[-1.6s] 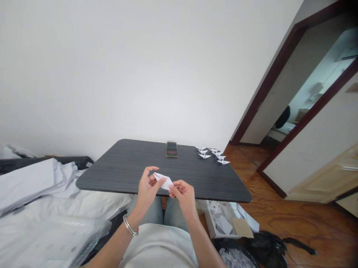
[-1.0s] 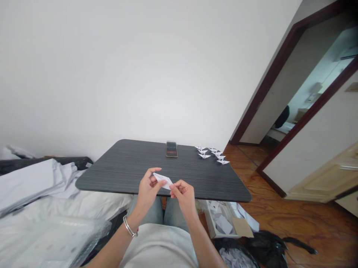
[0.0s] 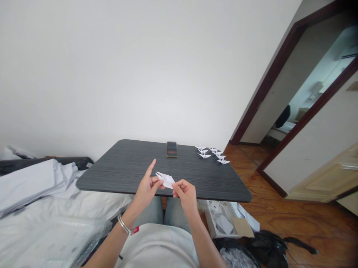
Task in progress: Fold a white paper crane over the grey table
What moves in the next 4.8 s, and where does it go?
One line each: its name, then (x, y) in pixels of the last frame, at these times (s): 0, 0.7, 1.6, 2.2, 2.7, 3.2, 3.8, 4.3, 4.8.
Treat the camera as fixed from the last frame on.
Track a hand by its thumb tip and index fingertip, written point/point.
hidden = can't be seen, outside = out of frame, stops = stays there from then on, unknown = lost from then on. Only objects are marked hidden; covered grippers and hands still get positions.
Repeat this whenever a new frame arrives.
partly folded white paper crane: (167, 180) (165, 180) (165, 179) (167, 183) (168, 182) (167, 183) (168, 184) (168, 187) (168, 191)
left hand: (164, 180)/(154, 161) (169, 185)/(161, 165) (162, 176)/(162, 169) (167, 184)/(166, 184) (162, 177)/(165, 174) (169, 184)/(166, 180) (168, 183)/(168, 178) (169, 185)/(170, 184) (167, 187)/(169, 187)
right hand: (173, 183)/(174, 188) (169, 185)/(170, 190) (172, 186)/(172, 190) (175, 183)/(174, 184) (176, 184)/(177, 181) (170, 186)/(171, 185) (173, 183)/(174, 181) (173, 185)/(174, 184) (174, 187)/(176, 188)

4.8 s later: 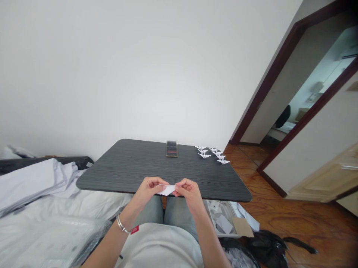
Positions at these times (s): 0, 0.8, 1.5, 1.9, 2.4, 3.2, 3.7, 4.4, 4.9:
left hand: (167, 186)/(169, 186) (169, 190)/(168, 191) (169, 189)/(169, 192) (168, 189)/(170, 186) (168, 183)/(167, 187) (168, 183)/(168, 188) (168, 178)/(169, 188) (165, 177)/(168, 190) (167, 183)/(165, 189)

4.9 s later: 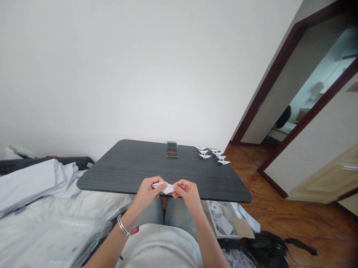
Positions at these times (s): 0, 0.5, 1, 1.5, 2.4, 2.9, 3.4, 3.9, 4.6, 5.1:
left hand: (168, 184)/(166, 190) (167, 182)/(166, 189) (171, 188)/(169, 193) (170, 187)/(169, 192) (171, 189)/(169, 194) (168, 188)/(170, 189) (169, 186)/(171, 184) (169, 187)/(167, 192) stops

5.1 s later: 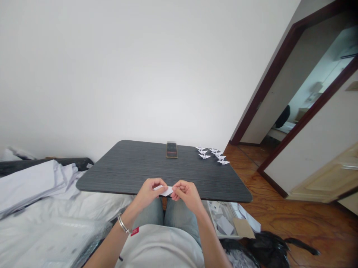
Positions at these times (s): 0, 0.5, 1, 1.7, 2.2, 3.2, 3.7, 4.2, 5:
partly folded white paper crane: (167, 191) (169, 191) (168, 190) (169, 191) (169, 185) (164, 185) (169, 178) (167, 179) (167, 181)
left hand: (169, 187)/(167, 192) (166, 185)/(165, 190) (168, 186)/(165, 190) (166, 188)/(167, 190) (169, 184)/(168, 180) (165, 181)/(161, 178) (166, 184)/(166, 174) (167, 187)/(169, 183) (166, 185)/(165, 181)
right hand: (172, 188)/(172, 192) (177, 186)/(177, 190) (174, 187)/(174, 190) (175, 187)/(176, 191) (176, 183)/(176, 187) (177, 184)/(173, 182) (179, 183)/(177, 182) (177, 184)/(174, 184) (173, 186)/(173, 189)

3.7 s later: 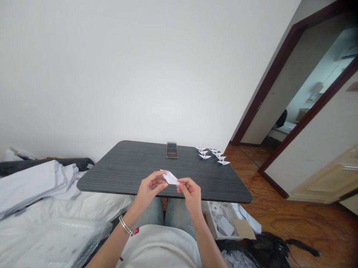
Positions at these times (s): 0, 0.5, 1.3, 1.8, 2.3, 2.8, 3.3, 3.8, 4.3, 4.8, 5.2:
left hand: (167, 184)/(167, 174) (168, 187)/(169, 183) (167, 185)/(166, 181) (169, 187)/(168, 189) (169, 185)/(167, 188) (170, 185)/(168, 186) (171, 186)/(168, 187) (169, 184)/(165, 185) (168, 184)/(164, 184) stops
right hand: (180, 183)/(177, 182) (177, 184)/(175, 184) (174, 186)/(173, 189) (171, 188)/(171, 189) (172, 188)/(174, 190) (173, 187)/(174, 190) (173, 185)/(174, 188) (173, 185)/(173, 187) (174, 184)/(173, 186) (174, 184)/(175, 186) (179, 181)/(176, 183)

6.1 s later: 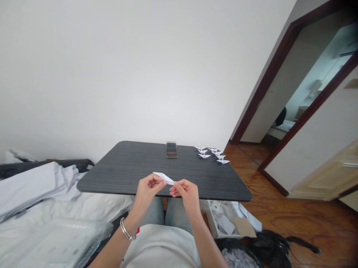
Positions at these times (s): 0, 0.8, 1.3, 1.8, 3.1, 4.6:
right hand: (174, 182)/(173, 187) (171, 184)/(169, 190) (172, 185)/(170, 190) (170, 186)/(170, 191) (171, 182)/(171, 189) (168, 188)/(170, 193)

